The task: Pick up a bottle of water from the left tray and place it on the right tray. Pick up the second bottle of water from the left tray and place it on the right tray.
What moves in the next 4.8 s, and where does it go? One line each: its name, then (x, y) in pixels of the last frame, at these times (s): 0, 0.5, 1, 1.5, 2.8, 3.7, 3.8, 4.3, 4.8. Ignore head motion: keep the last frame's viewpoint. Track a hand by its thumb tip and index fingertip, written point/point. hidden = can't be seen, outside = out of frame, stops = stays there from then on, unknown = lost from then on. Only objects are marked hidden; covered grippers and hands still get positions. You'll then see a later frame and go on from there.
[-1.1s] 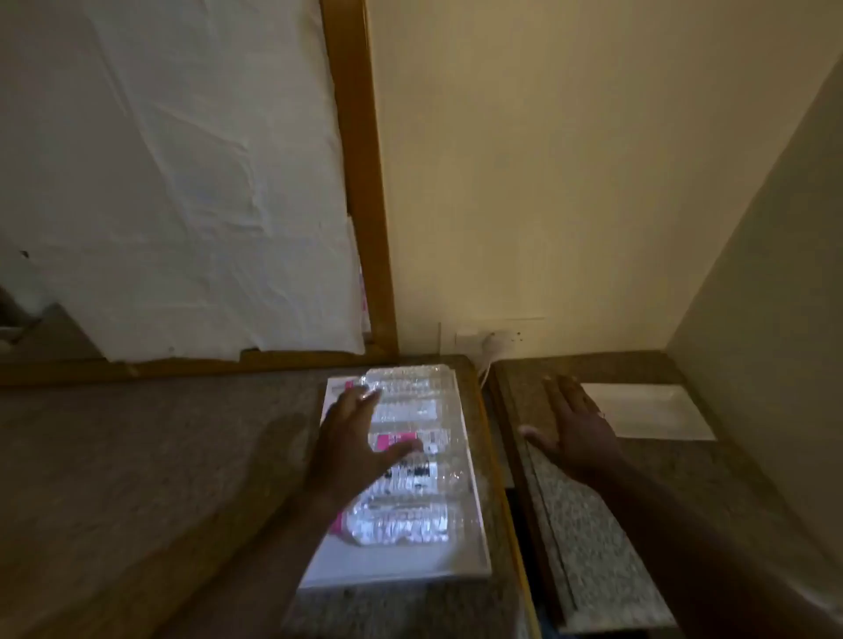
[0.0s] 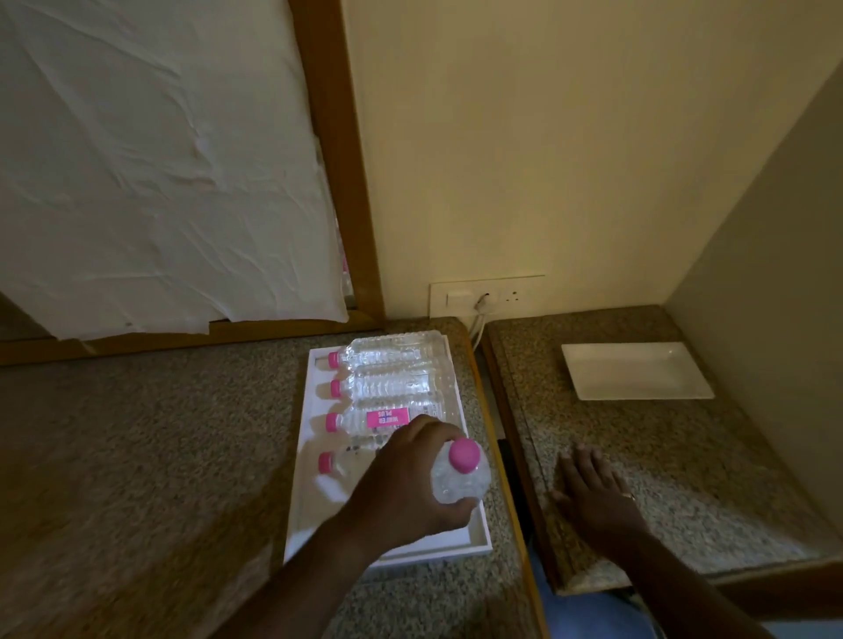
clear water bottle with pink cap: (460, 476) (483, 434) (699, 321) (702, 335) (695, 341) stops
clear water bottle with pink cap: (373, 460) (373, 460) hidden hidden (405, 454) (440, 443) (450, 439) (461, 421) (612, 333)
left hand: (481, 505)/(469, 442) (513, 456)/(486, 401) (726, 338)/(690, 293) (730, 357)/(696, 314) (417, 489)/(393, 431) (470, 458)/(446, 397) (480, 455)/(454, 397) (495, 436)/(462, 385) (649, 345)/(611, 303)
right hand: (553, 488)/(568, 449) (594, 488)/(608, 458) (661, 470)/(676, 434) (662, 472)/(683, 434) (557, 489)/(563, 466) (555, 491)/(560, 465) (555, 491)/(560, 466) (574, 488)/(588, 457) (643, 467)/(658, 437)

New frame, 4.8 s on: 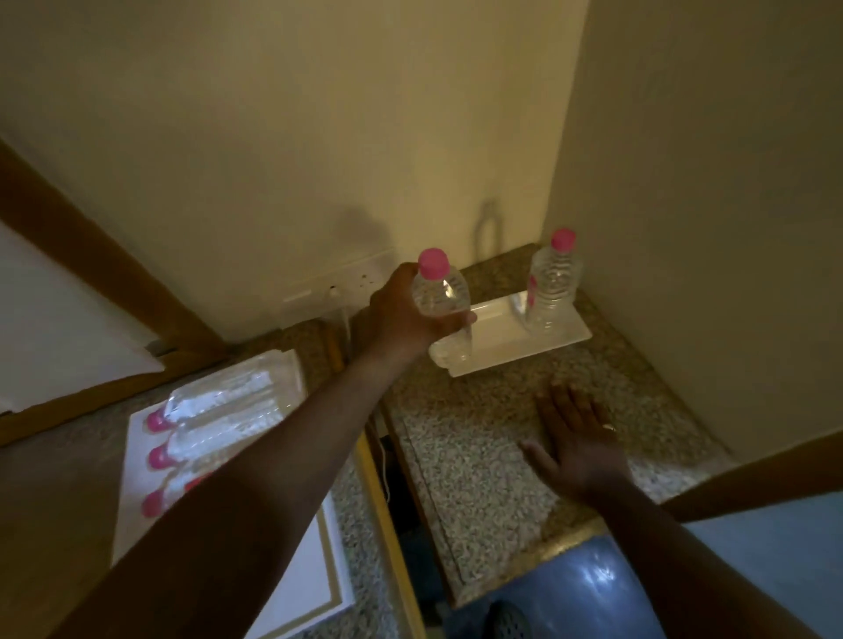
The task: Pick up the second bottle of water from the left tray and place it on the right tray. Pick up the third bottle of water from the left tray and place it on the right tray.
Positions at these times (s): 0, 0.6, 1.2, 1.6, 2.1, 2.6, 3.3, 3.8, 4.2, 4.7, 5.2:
clear water bottle with pink cap: (443, 307) (510, 295) stops
clear water bottle with pink cap: (198, 481) (198, 481) (198, 481) (198, 481) (241, 468) (251, 513) (200, 493) (255, 463) (254, 430) (438, 308) (471, 309)
left hand: (476, 315)/(434, 273) (540, 304)/(506, 263) (514, 327)/(483, 276) (393, 406)/(381, 377) (247, 499)/(235, 436) (230, 555)/(225, 483) (217, 513)/(185, 428) (284, 487)/(247, 419) (284, 450)/(247, 387) (464, 327)/(432, 279) (488, 328)/(466, 281)
right hand: (524, 437)/(541, 394) (528, 428)/(550, 385) (531, 423)/(551, 378) (502, 448)/(517, 418) (437, 473)/(453, 437) (430, 478)/(454, 444) (434, 480)/(451, 440) (434, 478)/(450, 438) (460, 469)/(475, 421) (495, 446)/(507, 413) (496, 445)/(506, 411)

